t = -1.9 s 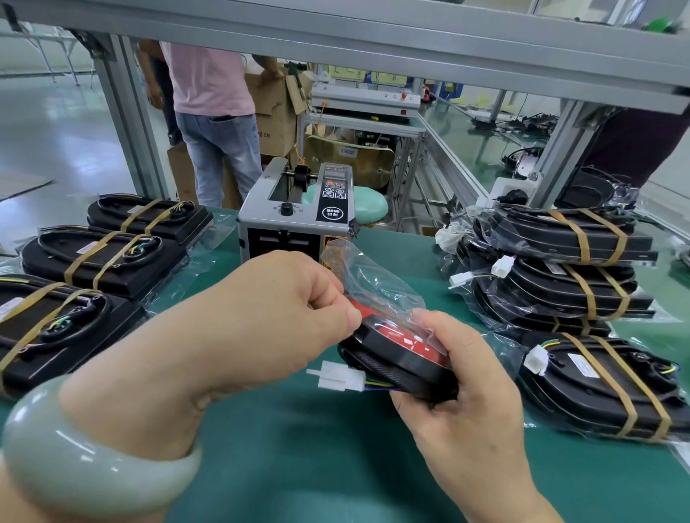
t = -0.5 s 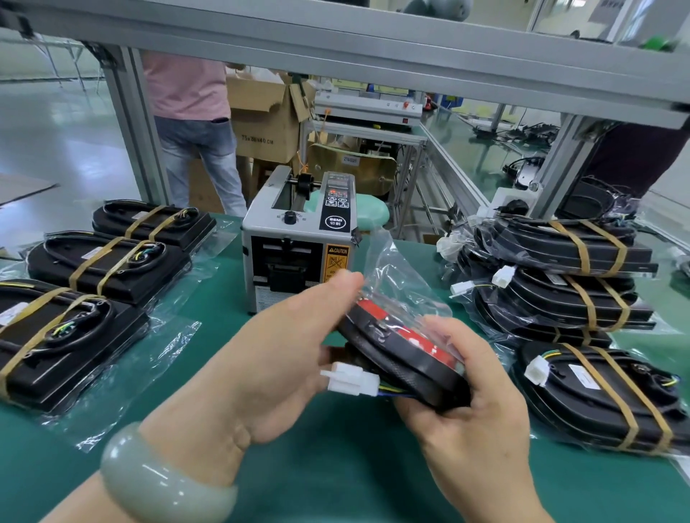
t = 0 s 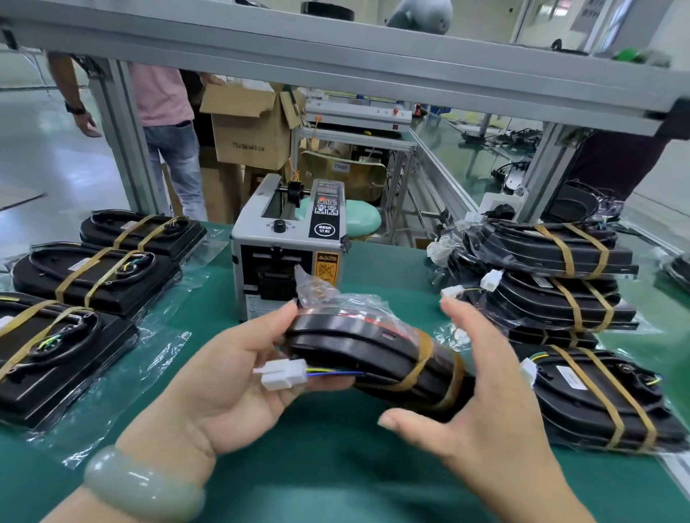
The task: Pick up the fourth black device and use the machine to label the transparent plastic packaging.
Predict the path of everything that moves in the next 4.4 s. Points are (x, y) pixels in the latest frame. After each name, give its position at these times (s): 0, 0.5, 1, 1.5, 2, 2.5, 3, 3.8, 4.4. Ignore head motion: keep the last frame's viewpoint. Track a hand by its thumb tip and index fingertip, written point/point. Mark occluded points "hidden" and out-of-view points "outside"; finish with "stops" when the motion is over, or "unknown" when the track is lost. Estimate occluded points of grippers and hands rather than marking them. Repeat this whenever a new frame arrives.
black lamp device with rubber bands and clear plastic: (377, 358) (395, 361) (386, 365) (385, 366) (385, 367) (385, 371) stops
left hand: (301, 311)/(346, 325) (263, 286)/(266, 292) (277, 269)/(279, 275) (271, 267)/(272, 272) (324, 317)/(327, 341) (341, 335)/(353, 354) (346, 333)/(361, 349) (342, 333)/(362, 346) (348, 333)/(356, 363)
right hand: (379, 427)/(428, 295) (397, 412)/(417, 337) (393, 423)/(409, 342) (393, 421)/(408, 345) (395, 419)/(404, 346) (395, 423)/(399, 352) (392, 424)/(398, 353) (392, 420)/(397, 355) (391, 418)/(396, 354)

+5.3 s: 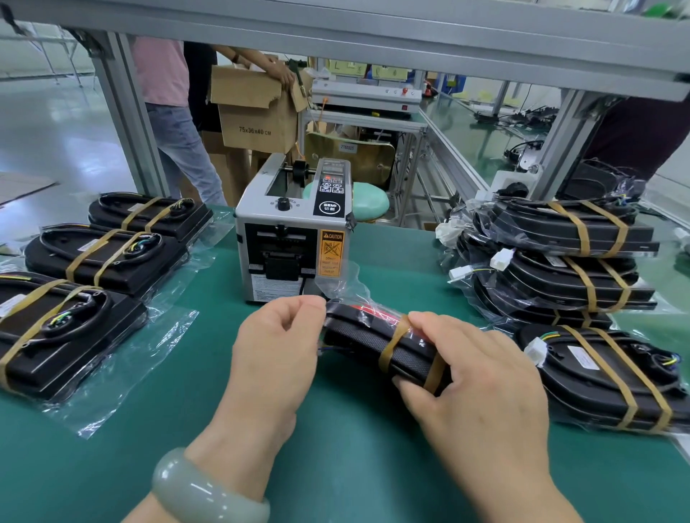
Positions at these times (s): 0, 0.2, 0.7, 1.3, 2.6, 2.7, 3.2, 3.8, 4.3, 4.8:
black lamp device with rubber bands and clear plastic: (390, 347) (390, 336) (381, 327) (367, 345) (402, 335) (413, 330) (406, 336) (406, 333) (398, 338) (403, 345)
left hand: (317, 294)/(328, 304) (334, 295)/(326, 282) (376, 308)/(334, 251) (337, 313)/(321, 304) (277, 271)/(293, 278) (273, 258)/(277, 264) (278, 249)/(286, 251) (280, 248)/(285, 253) (376, 317)/(381, 330) (396, 333)/(410, 355)
right hand: (401, 389)/(410, 325) (405, 374)/(412, 312) (409, 348)/(418, 299) (376, 410)/(414, 285) (405, 377)/(436, 310) (400, 373)/(431, 313) (390, 373)/(420, 311) (389, 377)/(421, 318) (378, 375)/(406, 312) (380, 371)/(403, 318)

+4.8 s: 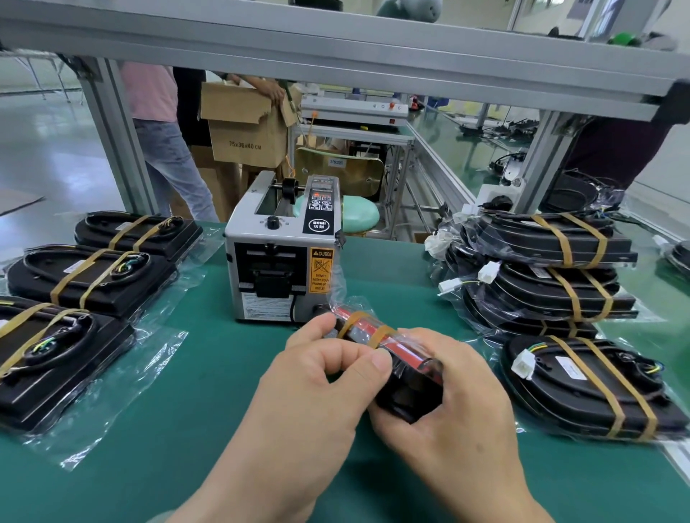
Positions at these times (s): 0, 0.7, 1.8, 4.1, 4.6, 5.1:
black lamp device with rubber bands and clear plastic: (394, 364) (393, 363) (385, 360) hidden outside outside
left hand: (386, 352)/(400, 375) (391, 354)/(403, 369) (440, 372)/(390, 310) unknown

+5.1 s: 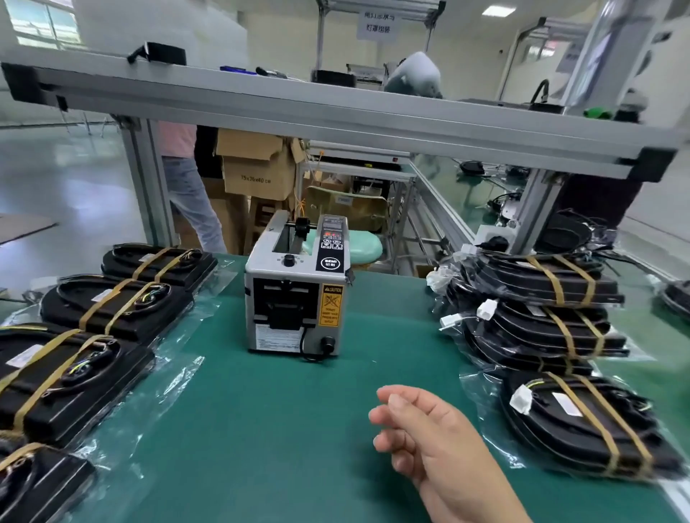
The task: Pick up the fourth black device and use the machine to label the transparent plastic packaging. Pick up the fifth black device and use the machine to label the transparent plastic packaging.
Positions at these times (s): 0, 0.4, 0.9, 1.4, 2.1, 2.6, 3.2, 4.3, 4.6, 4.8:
black lamp device with rubber bands and clear plastic: (588, 424) (588, 424) (590, 413) (548, 338) (390, 378) (398, 385) (402, 386) (415, 370) stops

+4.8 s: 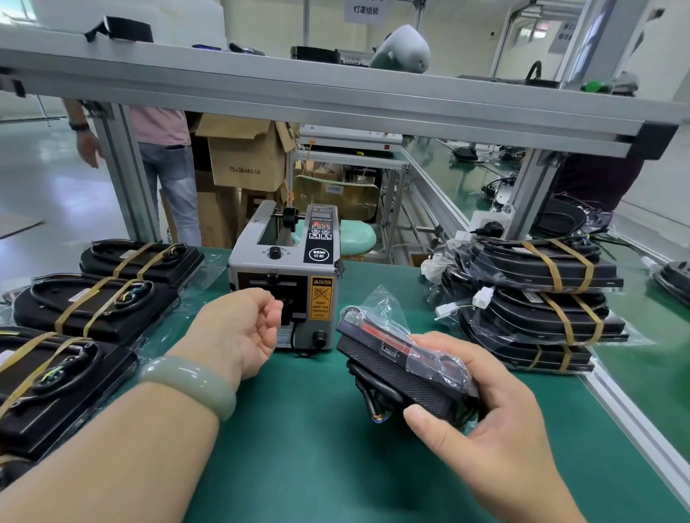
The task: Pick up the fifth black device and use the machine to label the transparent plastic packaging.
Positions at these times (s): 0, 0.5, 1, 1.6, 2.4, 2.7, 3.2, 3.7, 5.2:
black lamp device with rubber bands and clear plastic: (406, 370) (403, 372) (404, 372) (407, 370) (401, 378) (399, 375) (400, 372) (401, 373) (385, 372)
left hand: (273, 298)/(279, 297) (269, 296)/(274, 300) (271, 293)/(277, 294) (273, 299)/(279, 298) (363, 342)/(387, 355) (365, 347)/(394, 359) (370, 346)/(392, 359) (380, 341)/(398, 364) (357, 326)/(358, 320)
right hand: (405, 414)/(414, 344) (398, 417)/(410, 340) (401, 416)/(410, 345) (403, 417)/(412, 346) (392, 419)/(401, 345) (392, 416)/(404, 346) (394, 417)/(405, 346) (393, 412)/(405, 344) (392, 455)/(408, 324)

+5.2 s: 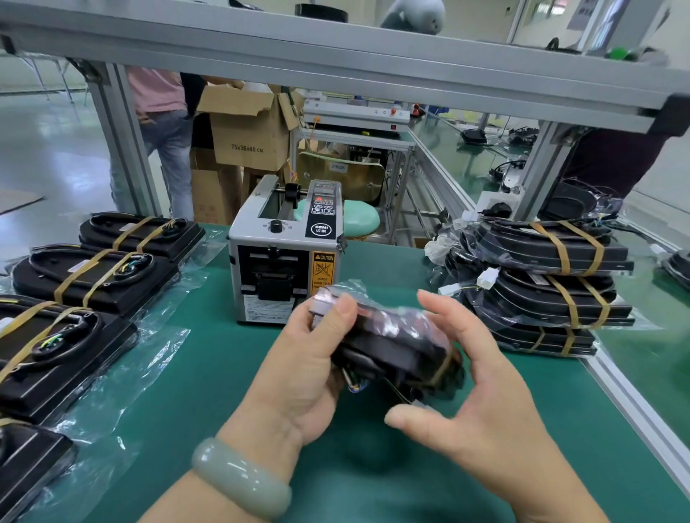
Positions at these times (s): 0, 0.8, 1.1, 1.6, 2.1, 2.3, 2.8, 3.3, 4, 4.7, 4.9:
black lamp device with rubber bands and clear plastic: (386, 347) (398, 358) (394, 364) (385, 375) (391, 366) (391, 366) (392, 368) (389, 369) (372, 371) stops
small piece of clear tape: hidden hidden hidden hidden hidden hidden hidden (302, 297) (324, 338) hidden hidden
left hand: (358, 299)/(359, 296) (337, 343)/(345, 298) (322, 313)/(343, 308) (336, 321)/(340, 323) (276, 278)/(276, 280) (274, 269)/(275, 272) (268, 269)/(265, 273) (293, 282)/(301, 307) (315, 326)/(332, 344) (316, 325)/(327, 345) (317, 325)/(326, 346)
right hand: (390, 428)/(411, 299) (411, 386)/(407, 332) (407, 393)/(397, 334) (397, 407)/(378, 330) (399, 397)/(383, 333) (399, 399)/(383, 333) (399, 399)/(383, 334) (398, 400)/(381, 334) (381, 410)/(368, 338) stops

